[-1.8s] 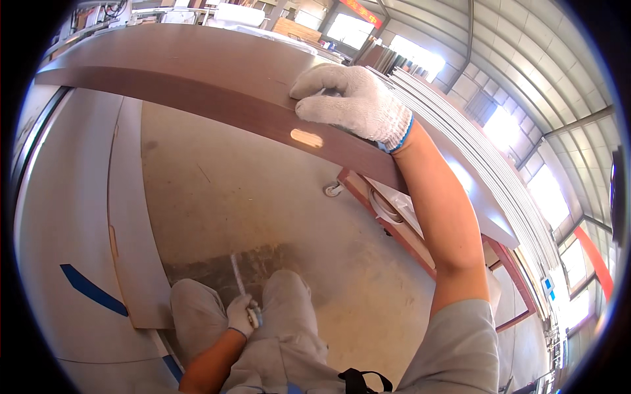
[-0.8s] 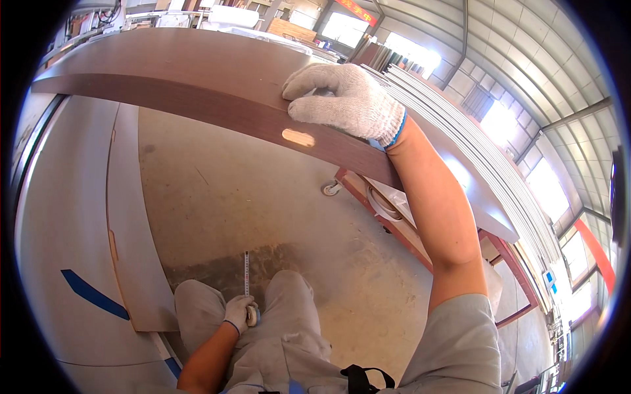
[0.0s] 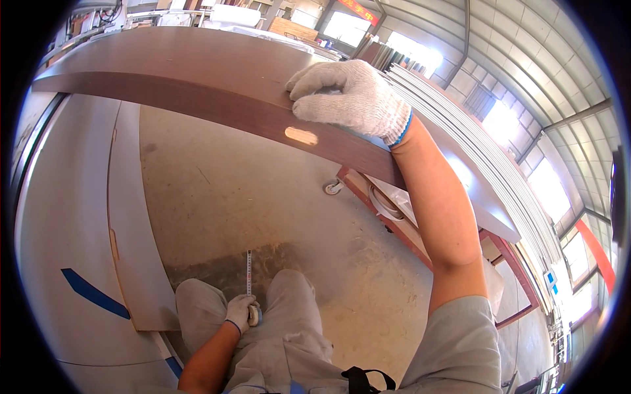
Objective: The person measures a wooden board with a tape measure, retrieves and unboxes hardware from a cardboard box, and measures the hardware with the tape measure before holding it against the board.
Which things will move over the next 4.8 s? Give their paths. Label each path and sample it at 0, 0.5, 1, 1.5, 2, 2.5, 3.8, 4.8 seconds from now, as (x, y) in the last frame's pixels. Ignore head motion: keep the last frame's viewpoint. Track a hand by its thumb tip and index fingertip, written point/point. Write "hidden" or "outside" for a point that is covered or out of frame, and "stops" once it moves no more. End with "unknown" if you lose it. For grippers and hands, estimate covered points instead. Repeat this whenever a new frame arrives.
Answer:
tape measure: (253, 314) (254, 313) (254, 315) (256, 314) (255, 316) (298, 352) hidden hidden
left hand: (252, 295)/(255, 296) (253, 295)/(256, 296) (253, 295)/(255, 296) (254, 294)/(257, 296) (254, 301)/(258, 303) (288, 326)/(296, 331) unknown
right hand: (301, 108)/(300, 98) (301, 109)/(299, 99) (302, 110)/(300, 102) (323, 119)/(329, 100) (411, 333)/(403, 312) (388, 116)/(382, 100) unknown

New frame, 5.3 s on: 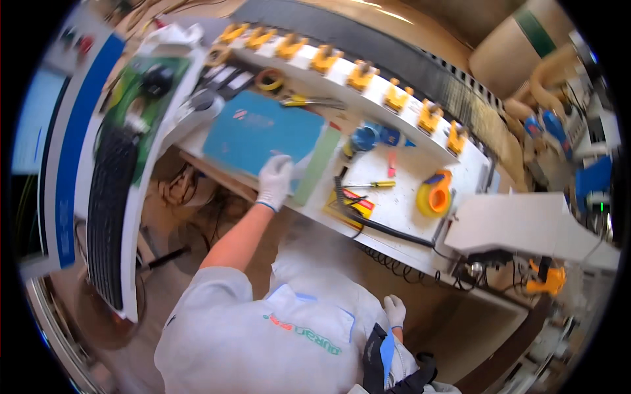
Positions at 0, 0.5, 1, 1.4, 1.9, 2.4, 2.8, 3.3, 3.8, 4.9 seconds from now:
left hand: (288, 166)/(288, 161) (255, 321)/(255, 318) outside outside outside outside outside outside outside outside
right hand: (386, 297)/(390, 295) (363, 257)/(364, 251) (242, 329)/(239, 319) (243, 380)/(238, 374) outside outside outside outside outside outside

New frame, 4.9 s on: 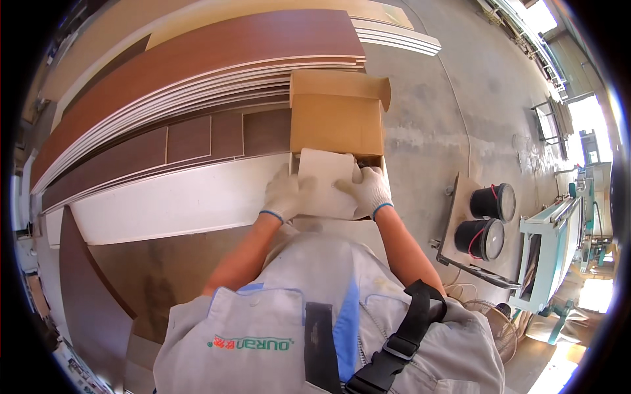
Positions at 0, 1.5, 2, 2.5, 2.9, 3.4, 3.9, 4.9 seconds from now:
white and blue cardboard box with hinged lid: (338, 167) (336, 165) (343, 170) (339, 171) (332, 166) (331, 174) (331, 186) (334, 172)
small white box: (329, 184) (330, 185) (337, 194) (338, 196) (341, 195) (341, 175) (332, 116) (324, 125)
blue mortise lock in plastic bag: hidden hidden hidden hidden hidden hidden (333, 198) (291, 233)
left hand: (309, 181)/(298, 179) (292, 151)/(290, 150) (301, 154)/(302, 149) (300, 170)/(302, 166) (291, 175)/(295, 166) (295, 196)/(289, 171) (288, 196)/(284, 177) (258, 258)/(243, 235)
right hand: (339, 184)/(358, 177) (372, 190)/(373, 174) (362, 169)/(362, 158) (325, 195)/(326, 177) (337, 200)/(327, 181) (349, 172)/(338, 154) (332, 98)/(326, 81) (308, 255)/(284, 239)

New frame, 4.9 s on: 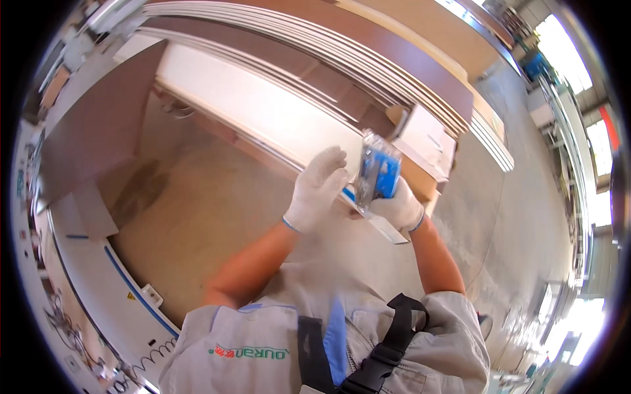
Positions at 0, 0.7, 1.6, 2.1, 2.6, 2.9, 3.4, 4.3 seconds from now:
blue mortise lock in plastic bag: (378, 172) (119, 235) (75, 199) (72, 194) stops
left hand: (339, 171)/(337, 152) (109, 240)/(111, 231) (76, 204)/(78, 197) (73, 199)/(71, 189) stops
right hand: (370, 202)/(362, 178) (134, 239)/(118, 221) (80, 203)/(75, 195) (78, 192)/(71, 191) stops

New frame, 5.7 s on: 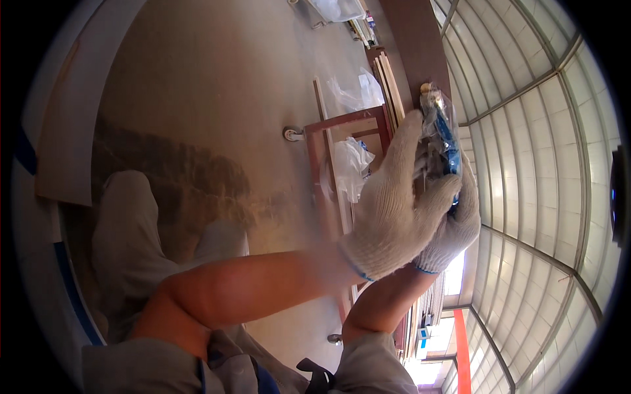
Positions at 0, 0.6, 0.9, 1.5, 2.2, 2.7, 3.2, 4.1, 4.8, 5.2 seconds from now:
blue mortise lock in plastic bag: (442, 146) (453, 176) (411, 197) (384, 233) (396, 247) (420, 212) (438, 192) stops
left hand: (447, 179)/(424, 117) (414, 187)/(409, 143) (383, 236)/(384, 206) (330, 226)/(346, 206) (376, 191)/(390, 187) (415, 177)/(420, 143) (429, 163)/(427, 129) (438, 173)/(424, 128) (432, 173)/(420, 132) (428, 174)/(418, 135)
right hand: (429, 175)/(453, 155) (441, 201)/(450, 185) (397, 230)/(378, 210) (435, 260)/(423, 234) (398, 284)/(393, 249) (406, 225)/(438, 210) (423, 201)/(449, 186) (427, 209)/(452, 195) (412, 220)/(445, 193) (412, 222)/(444, 195)

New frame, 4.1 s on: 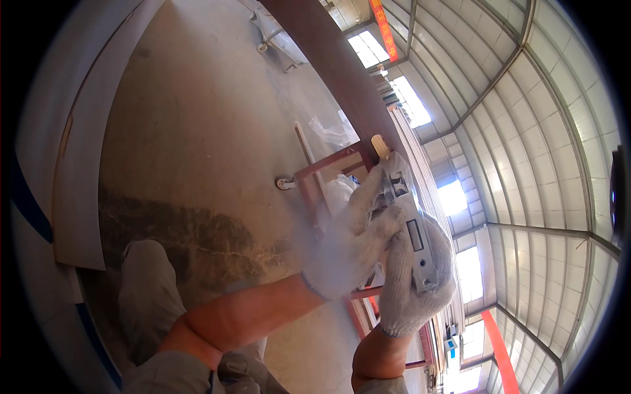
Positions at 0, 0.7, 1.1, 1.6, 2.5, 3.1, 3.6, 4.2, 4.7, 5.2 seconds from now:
blue mortise lock in plastic bag: (411, 225) (410, 223) (410, 224) (406, 224) (409, 224) (409, 224) (409, 223) (414, 225) (378, 273) (429, 279)
left hand: (401, 208)/(387, 167) (396, 209)/(384, 171) (395, 210)/(384, 174) (391, 211)/(385, 175) (387, 227)/(403, 206) (392, 223)/(405, 198) (402, 227)/(387, 168) (398, 228)/(401, 183) (387, 300)/(380, 221) (438, 296)/(444, 259)
right hand: (401, 240)/(422, 222) (387, 253)/(416, 222) (388, 254)/(415, 223) (390, 245)/(417, 220) (390, 244)/(418, 219) (386, 254)/(417, 220) (388, 244)/(420, 219) (395, 242)/(428, 218) (339, 311)/(374, 300) (327, 370)/(342, 364)

